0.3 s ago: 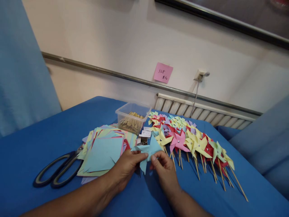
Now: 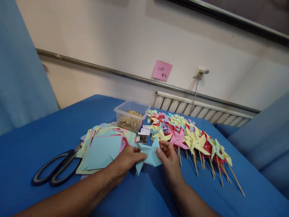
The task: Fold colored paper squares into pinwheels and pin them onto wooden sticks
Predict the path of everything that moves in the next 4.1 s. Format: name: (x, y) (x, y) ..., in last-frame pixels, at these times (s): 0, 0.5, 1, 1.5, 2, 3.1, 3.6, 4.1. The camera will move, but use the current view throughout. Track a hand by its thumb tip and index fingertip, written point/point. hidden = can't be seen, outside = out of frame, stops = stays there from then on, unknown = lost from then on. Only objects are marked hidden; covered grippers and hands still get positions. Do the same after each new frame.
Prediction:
light blue folded paper pinwheel: (149, 154) (151, 157) (150, 152) (148, 148) (149, 151) (149, 151) (151, 155) (133, 135)
left hand: (149, 157)/(150, 157) (150, 160)/(147, 159) (149, 150)/(150, 150) (147, 148)/(147, 147) (150, 152)/(150, 150) (150, 152)/(150, 151) (153, 156)/(149, 157) (136, 134)/(131, 133)
right hand: (158, 150)/(159, 144) (149, 155)/(154, 150) (156, 150)/(157, 145) (152, 156)/(151, 158) (150, 155)/(155, 159) (150, 155)/(157, 143) (150, 156)/(154, 146) (151, 153)/(149, 152)

